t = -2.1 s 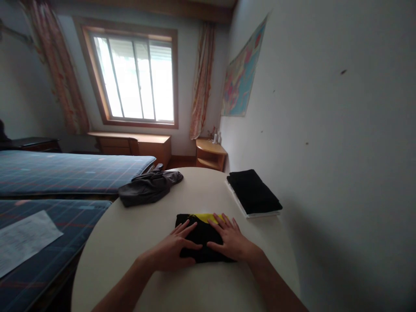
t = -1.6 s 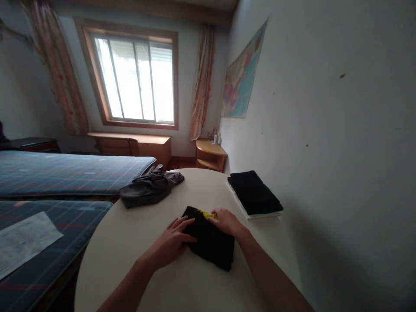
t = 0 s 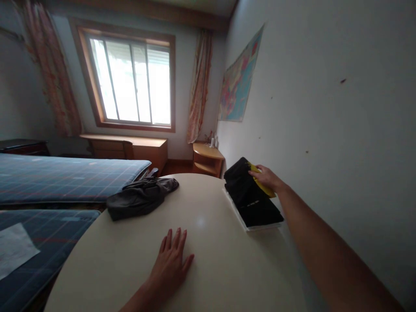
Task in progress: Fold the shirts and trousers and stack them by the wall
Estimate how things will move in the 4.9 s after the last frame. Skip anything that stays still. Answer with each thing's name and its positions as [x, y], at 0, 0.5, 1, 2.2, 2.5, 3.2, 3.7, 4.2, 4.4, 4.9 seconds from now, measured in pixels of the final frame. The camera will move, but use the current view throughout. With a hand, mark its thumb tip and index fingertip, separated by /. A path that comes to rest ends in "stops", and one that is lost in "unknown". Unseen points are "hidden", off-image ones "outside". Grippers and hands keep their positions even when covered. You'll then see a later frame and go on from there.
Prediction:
folded black and yellow shirt: [247, 181] [252, 195] [254, 200] stops
dark gray lettered T-shirt: [139, 198] [139, 198] [139, 198] [148, 210] [186, 234] [177, 232] [185, 252] [185, 257] [187, 247] [188, 235]
left hand: [191, 255]/[185, 232] [191, 255]/[186, 233] [192, 255]/[187, 234] [165, 234]/[169, 234] [184, 261]/[180, 270] [136, 210]/[131, 207] [166, 235]/[170, 219] [159, 226]/[155, 213] [154, 230]/[151, 220] [158, 220]/[151, 208]
right hand: [248, 173]/[250, 171] [243, 185]/[250, 180] [231, 194]/[236, 186] [205, 230]/[208, 219] [206, 230]/[205, 214] [207, 234]/[208, 215] [211, 230]/[212, 242] [214, 232]/[212, 228] [228, 216]/[227, 213] [209, 246]/[214, 213]

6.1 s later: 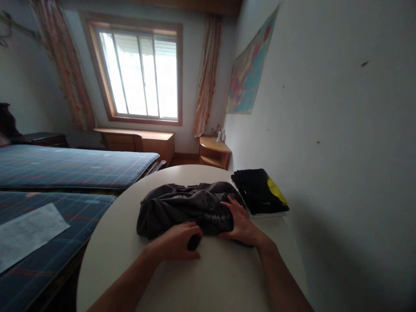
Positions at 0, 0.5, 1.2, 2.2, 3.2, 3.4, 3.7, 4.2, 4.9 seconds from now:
dark gray lettered T-shirt: [192, 211] [198, 209] [196, 206] [197, 237] [194, 255] [194, 252] [193, 251] [195, 244] [197, 244]
left hand: [196, 250]/[202, 239] [158, 199]/[161, 197] [182, 230]/[188, 214] [178, 302]/[174, 293] [164, 222]/[162, 224] [151, 211]/[150, 200] [153, 206]/[153, 204] [172, 193]/[167, 183] [173, 205]/[171, 194]
right hand: [221, 234]/[222, 204] [236, 201]/[238, 199] [237, 203]/[234, 200] [253, 219]/[247, 220] [238, 309]/[237, 306] [223, 238]/[219, 234] [215, 221]/[212, 207] [214, 214]/[217, 205] [215, 215]/[217, 205]

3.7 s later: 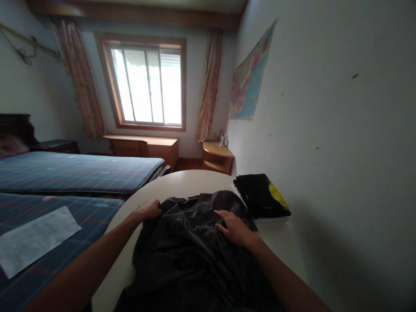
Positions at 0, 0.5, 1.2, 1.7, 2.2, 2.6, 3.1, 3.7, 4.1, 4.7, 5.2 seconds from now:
dark gray lettered T-shirt: [196, 253] [198, 247] [200, 247] [198, 244] [197, 245] [196, 244] [200, 238] [200, 237] [191, 253] [189, 243] [188, 237]
left hand: [159, 209]/[158, 208] [176, 197]/[171, 187] [177, 208]/[176, 198] [161, 185]/[159, 176] [171, 213]/[167, 206] [165, 209]/[159, 206] [183, 203]/[175, 198] [180, 201]/[174, 197] [171, 221]/[165, 210] [175, 205]/[166, 199] [169, 199]/[165, 195]
right hand: [218, 225]/[215, 211] [217, 218]/[219, 209] [217, 218]/[220, 209] [218, 218]/[220, 209] [218, 218]/[220, 209] [215, 219]/[218, 209] [214, 206]/[216, 199] [215, 204]/[218, 198] [208, 226]/[212, 213] [201, 219]/[206, 207] [211, 209]/[209, 205]

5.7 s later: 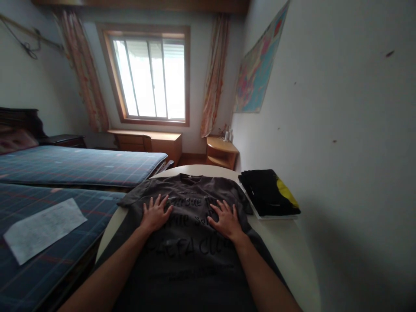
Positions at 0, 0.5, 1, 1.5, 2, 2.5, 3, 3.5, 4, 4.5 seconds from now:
dark gray lettered T-shirt: [192, 237] [188, 240] [188, 238] [190, 236] [187, 232] [186, 228] [185, 223] [187, 227] [187, 224] [189, 228]
left hand: [171, 207]/[168, 197] [191, 201]/[188, 193] [199, 212]/[197, 200] [203, 207]/[200, 196] [212, 217]/[212, 206] [200, 201]/[201, 198] [202, 211]/[198, 199] [214, 225]/[218, 208] [217, 245]/[225, 225] [181, 202]/[178, 194]
right hand: [208, 218]/[211, 205] [201, 226]/[198, 214] [238, 210]/[240, 211] [253, 181]/[249, 178] [242, 182]/[240, 178] [208, 192]/[213, 188] [213, 187]/[216, 182] [240, 202]/[240, 200] [252, 174]/[249, 172] [216, 253]/[209, 232]

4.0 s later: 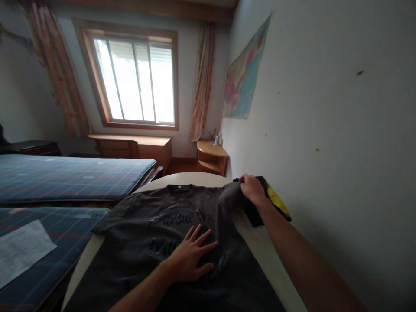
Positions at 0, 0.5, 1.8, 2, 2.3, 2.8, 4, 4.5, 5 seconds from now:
left hand: [211, 267]/[219, 243] [171, 218]/[167, 208] [182, 215]/[175, 205] [176, 214]/[169, 205] [179, 216]/[175, 205] [192, 226]/[193, 212] [191, 225]/[191, 211] [191, 225]/[191, 211] [190, 225]/[191, 207]
right hand: [244, 183]/[240, 181] [211, 279]/[202, 253] [232, 222]/[234, 220] [234, 216]/[231, 213] [235, 193]/[231, 187] [222, 193]/[217, 178] [207, 225]/[212, 223] [201, 211]/[202, 209] [194, 224]/[196, 213]

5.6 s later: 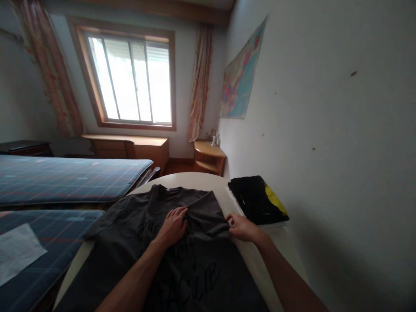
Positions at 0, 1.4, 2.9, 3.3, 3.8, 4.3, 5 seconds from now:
dark gray lettered T-shirt: [171, 249] [173, 250] [178, 249] [179, 254] [176, 252] [172, 248] [172, 247]
left hand: [185, 221]/[189, 209] [183, 220]/[188, 214] [181, 216]/[176, 206] [184, 215]/[181, 203] [215, 240]/[216, 223] [214, 239]/[214, 220] [216, 242]/[222, 231]
right hand: [230, 229]/[226, 222] [201, 209]/[205, 200] [202, 225]/[205, 211] [216, 245]/[218, 226] [228, 227]/[229, 217] [227, 212]/[225, 204] [228, 210]/[226, 205]

